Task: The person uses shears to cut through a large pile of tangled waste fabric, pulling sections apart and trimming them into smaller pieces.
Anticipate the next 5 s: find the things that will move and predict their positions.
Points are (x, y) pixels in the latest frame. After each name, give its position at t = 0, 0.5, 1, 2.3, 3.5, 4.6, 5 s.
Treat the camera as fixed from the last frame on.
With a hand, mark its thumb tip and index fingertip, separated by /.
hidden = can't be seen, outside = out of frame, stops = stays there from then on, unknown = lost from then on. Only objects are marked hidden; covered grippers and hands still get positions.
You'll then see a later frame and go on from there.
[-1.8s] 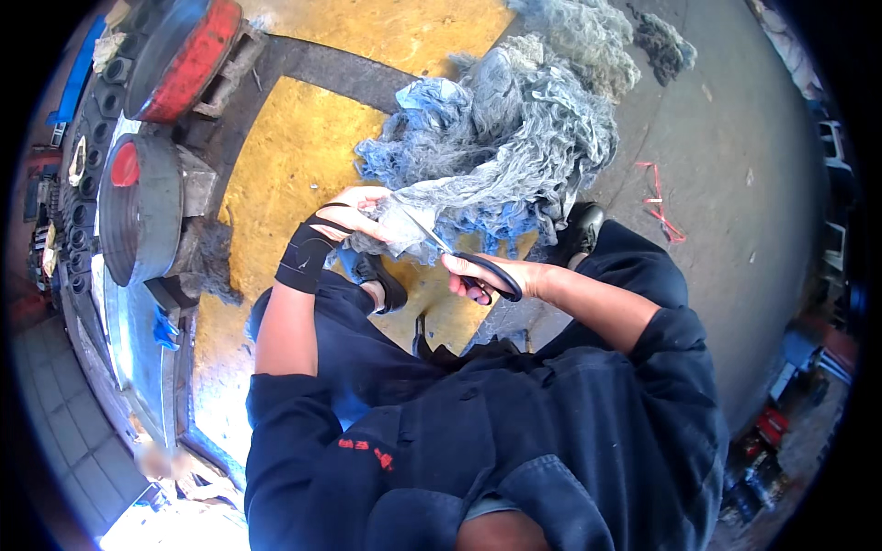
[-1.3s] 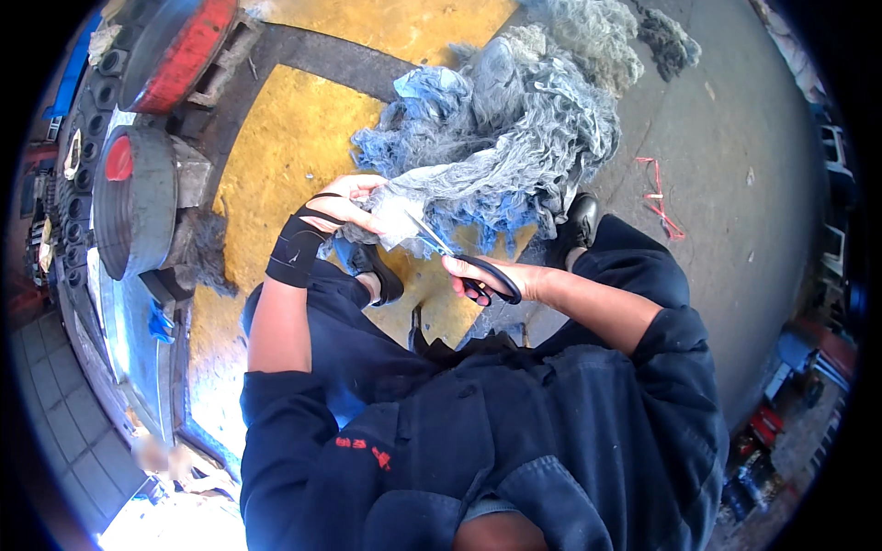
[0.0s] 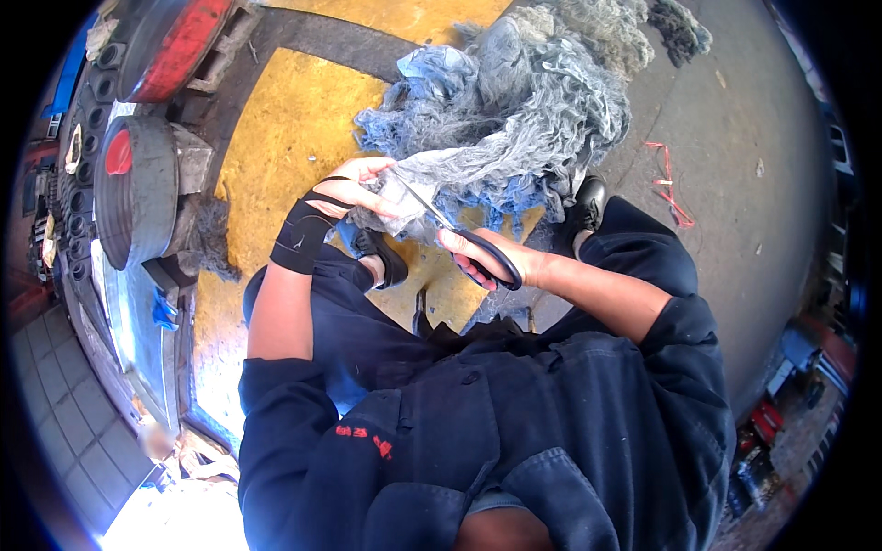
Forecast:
black-handled shears: (460, 236) (459, 235) (459, 233) (469, 241) (442, 224) (432, 221) (429, 221)
left hand: (392, 210)/(405, 175) (394, 201)/(400, 190) (395, 199)/(399, 191) (382, 201)/(386, 191) (389, 201)/(393, 193) stops
right hand: (447, 233)/(480, 270) (447, 230)/(466, 268) (447, 229)/(472, 269) (456, 242)/(494, 273) (422, 214)/(456, 253) (419, 216)/(456, 256) (415, 221)/(464, 256)

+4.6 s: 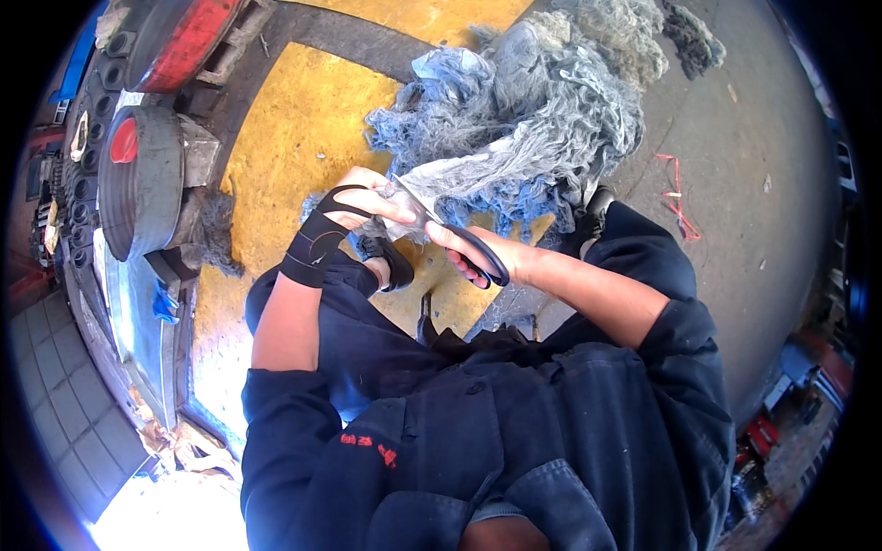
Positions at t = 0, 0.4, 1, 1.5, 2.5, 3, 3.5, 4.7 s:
black-handled shears: (445, 230) (442, 230) (447, 216) (506, 150) (548, 185) (560, 192) (586, 128) (605, 118)
small grey fabric scrap: hidden hidden hidden (411, 199) (276, 324) (198, 321) (264, 292) (264, 292)
left hand: (409, 218)/(412, 207) (405, 216)/(406, 203) (420, 220)/(424, 200) (404, 164)/(406, 160) (229, 328)/(223, 327) (193, 347)/(190, 343) (336, 268)/(306, 253) (273, 178)/(274, 177)
right hand: (432, 225)/(467, 265) (428, 230)/(475, 266) (433, 211)/(460, 251) (488, 131)/(484, 177) (528, 183)/(550, 194) (536, 189)/(557, 201) (568, 141)/(598, 152) (577, 113)/(603, 140)

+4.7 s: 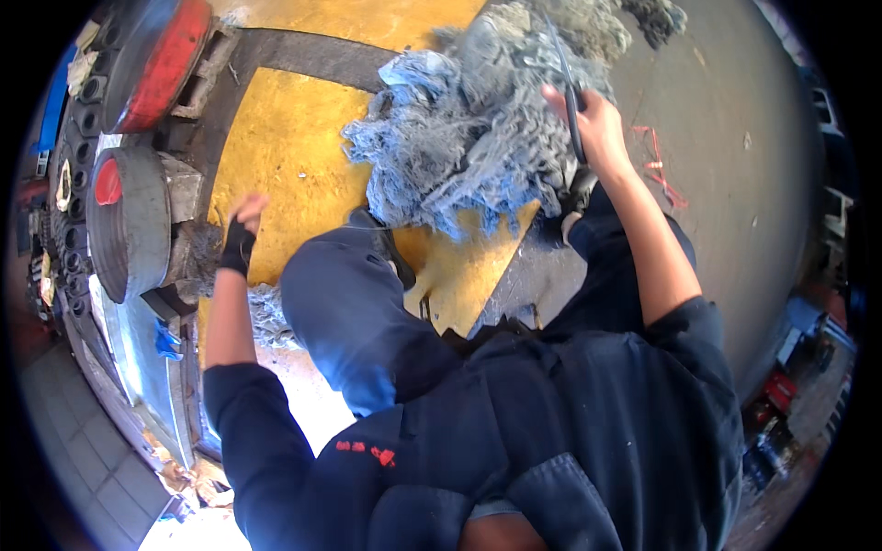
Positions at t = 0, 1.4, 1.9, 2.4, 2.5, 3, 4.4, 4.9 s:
black-handled shears: (571, 94) (661, 115) (532, 72) (537, 76) (548, 71) (584, 114) hidden hidden
large tangle of grey-blue fabric: (469, 138) (545, 130) (655, 228) (608, 234) (606, 233) (569, 192) (499, 208) (533, 195)
left hand: (256, 204)/(257, 203) (550, 180)/(542, 173) (484, 103)/(488, 80) (458, 162)/(454, 145) (456, 164)/(450, 145) (495, 228)/(476, 198) (392, 179)/(388, 167) (114, 125)/(126, 109)
right hand: (542, 93)/(573, 116) (646, 109)/(650, 131) (513, 112)/(515, 93) (538, 100)/(549, 85) (548, 94)/(559, 80) (561, 120)/(580, 110) unknown

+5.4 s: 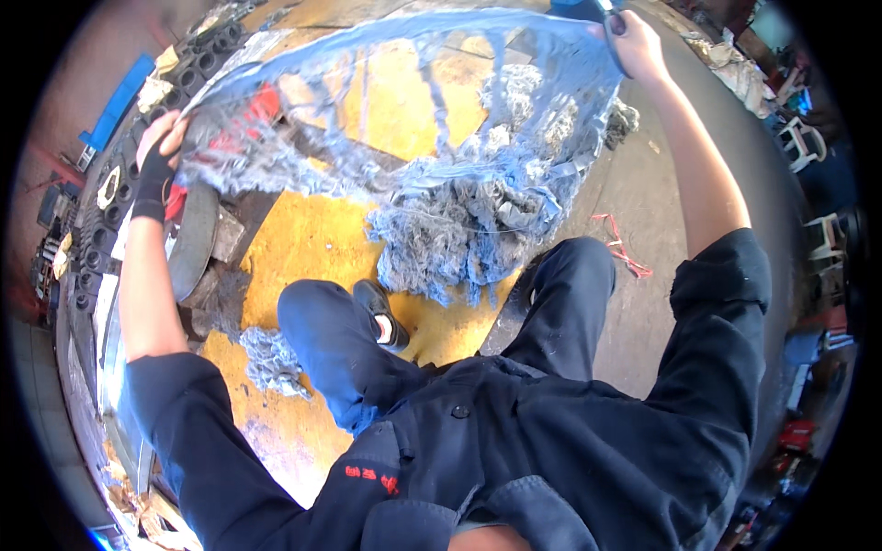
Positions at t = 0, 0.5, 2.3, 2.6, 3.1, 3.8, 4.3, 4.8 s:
black-handled shears: (611, 28) (597, 40) (597, 139) (592, 132) (581, 135) (519, 130) (429, 179) (437, 152)
large tangle of grey-blue fabric: (469, 186) (454, 195) (473, 206) (477, 204) (485, 200) (464, 201) (490, 179) (474, 181)
left hand: (184, 128)/(187, 118) (224, 163)/(221, 168) (321, 214)/(317, 220) (371, 223)/(365, 218) (445, 233)/(446, 225) (369, 153)/(368, 167) (401, 162)/(412, 174) (403, 163)/(410, 173)
right hand: (613, 24)/(619, 27) (574, 50)/(603, 56) (584, 131)/(586, 135) (584, 127)/(582, 132) (581, 119)/(579, 122) (521, 141)/(530, 145) (417, 195)/(435, 193) (440, 165)/(450, 168)

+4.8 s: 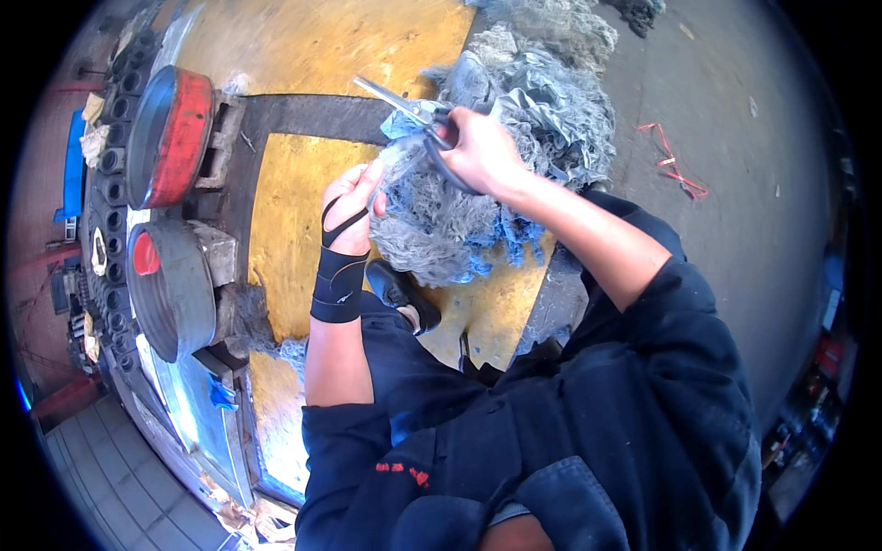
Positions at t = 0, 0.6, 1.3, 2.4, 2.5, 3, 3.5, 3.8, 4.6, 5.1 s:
black-handled shears: (423, 123) (496, 105) (431, 143) (465, 226) (463, 228) (449, 217) (446, 209) (448, 207) (409, 172) (516, 88)
large tangle of grey-blue fabric: (496, 158) (494, 170) (511, 141) (504, 149) (505, 149) (503, 147) (501, 135) (502, 135) (511, 144) (502, 193)
left hand: (374, 164)/(390, 172) (359, 173)/(377, 181) (397, 170)/(412, 172) (375, 199)/(381, 182) (378, 202)/(382, 183) (399, 206)/(391, 173) (401, 196)/(410, 165) (399, 190)/(414, 178) (405, 195)/(422, 181) (324, 192)/(338, 192)
right hand: (434, 145)/(451, 142) (470, 117)/(483, 117) (429, 164)/(448, 161) (448, 233)/(493, 265) (446, 234)/(493, 263) (428, 220)/(477, 249) (431, 209)/(472, 250) (435, 203)/(472, 249) (425, 219)/(437, 180) (491, 101)/(499, 95)

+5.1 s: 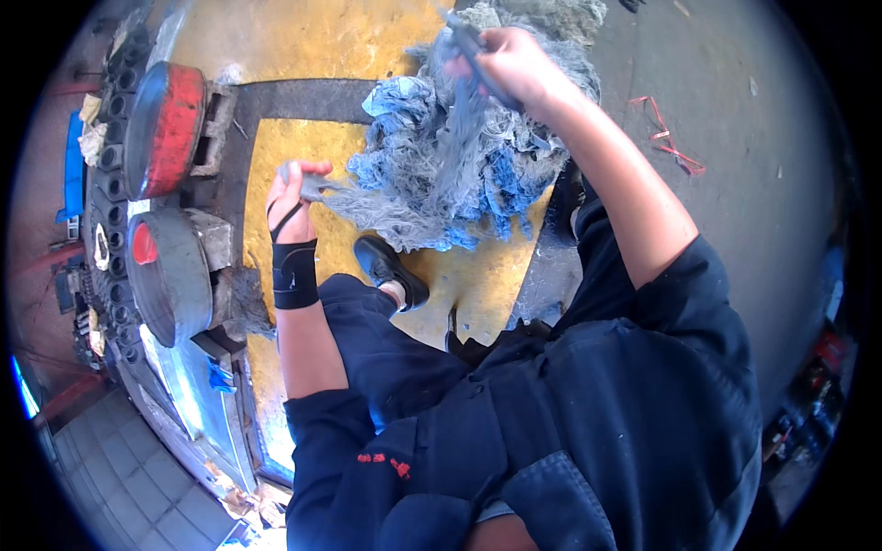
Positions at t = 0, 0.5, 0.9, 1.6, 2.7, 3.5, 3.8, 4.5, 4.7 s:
black-handled shears: (471, 52) (676, 40) (732, 95) hidden (461, 73) (434, 245) (420, 237) stops
large tangle of grey-blue fabric: (466, 158) (494, 154) (488, 133) (480, 139) (472, 158) (473, 140) (461, 134) stops
left hand: (295, 168)/(309, 168) (133, 251)/(147, 255) (109, 291)/(122, 293) (344, 171)/(337, 159) (373, 224)/(381, 217) (372, 230)/(375, 204) (375, 233)/(376, 209) (368, 227)/(369, 223) (369, 228)/(370, 223)
right hand: (444, 67)/(457, 62) (661, 22)/(656, 28) (715, 72)/(717, 77) (699, 12)/(695, 14) (464, 106)/(483, 96) (411, 242)/(443, 280) (400, 235)/(444, 270) stops

